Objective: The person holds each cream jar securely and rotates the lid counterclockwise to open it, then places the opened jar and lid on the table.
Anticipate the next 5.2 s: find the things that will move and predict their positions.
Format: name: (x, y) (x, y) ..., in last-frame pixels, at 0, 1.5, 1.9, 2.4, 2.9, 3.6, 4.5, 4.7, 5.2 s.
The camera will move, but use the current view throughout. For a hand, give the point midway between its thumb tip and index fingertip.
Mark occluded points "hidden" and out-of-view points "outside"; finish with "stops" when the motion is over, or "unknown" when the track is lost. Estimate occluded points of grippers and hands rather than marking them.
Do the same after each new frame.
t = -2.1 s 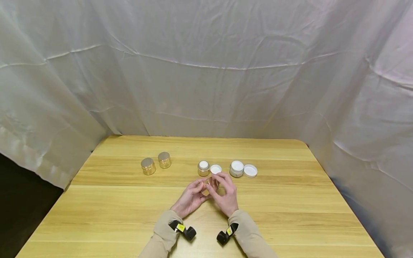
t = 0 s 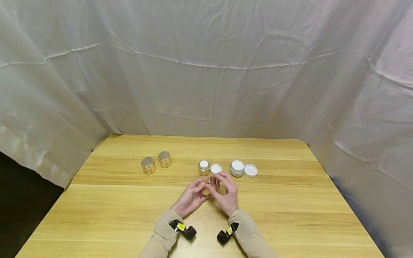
gold cream jar with white inner top: (206, 189) (206, 189) (206, 189) (206, 188) (205, 188) (205, 186) (200, 178) (199, 178) (194, 176)
left hand: (209, 180) (208, 180) (208, 180) (209, 180) (208, 180) (206, 179) (202, 176) (204, 178) (199, 176)

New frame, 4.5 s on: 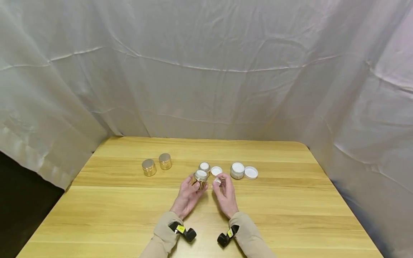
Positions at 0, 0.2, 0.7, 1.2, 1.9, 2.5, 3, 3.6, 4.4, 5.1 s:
gold cream jar with white inner top: (200, 180) (199, 180) (194, 178) (183, 174) (176, 172) stops
gold jar lid with white lining: (217, 183) (215, 183) (210, 186) (207, 189) (200, 188) (196, 187) (191, 182) (188, 176) (187, 172) (187, 172)
left hand: (202, 178) (204, 180) (200, 178) (186, 174) (179, 170) stops
right hand: (216, 179) (213, 181) (209, 188) (205, 192) (199, 187) (196, 186) (192, 184) (189, 178) (190, 176) (200, 191)

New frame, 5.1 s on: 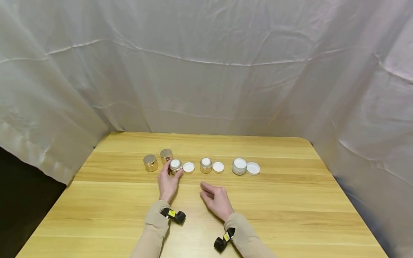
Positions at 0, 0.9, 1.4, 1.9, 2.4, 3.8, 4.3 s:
gold cream jar with gold lid: (166, 156) (166, 156) (165, 156) (160, 162) (158, 172) (175, 181) (193, 183)
left hand: (178, 165) (175, 162) (169, 155) (167, 159) (164, 168) (184, 179) (199, 183)
right hand: (202, 188) (203, 188) (203, 187) (204, 188) (204, 186) (219, 180) (223, 177)

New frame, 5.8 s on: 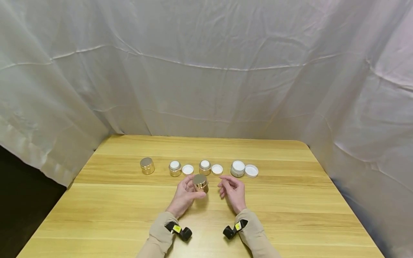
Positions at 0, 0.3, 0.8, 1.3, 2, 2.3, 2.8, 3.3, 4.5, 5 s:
gold cream jar with gold lid: (201, 184) (201, 179) (209, 183) (209, 186) stops
right hand: (222, 179) (223, 178) (219, 180) (211, 185) (209, 184) (207, 186) (209, 184) stops

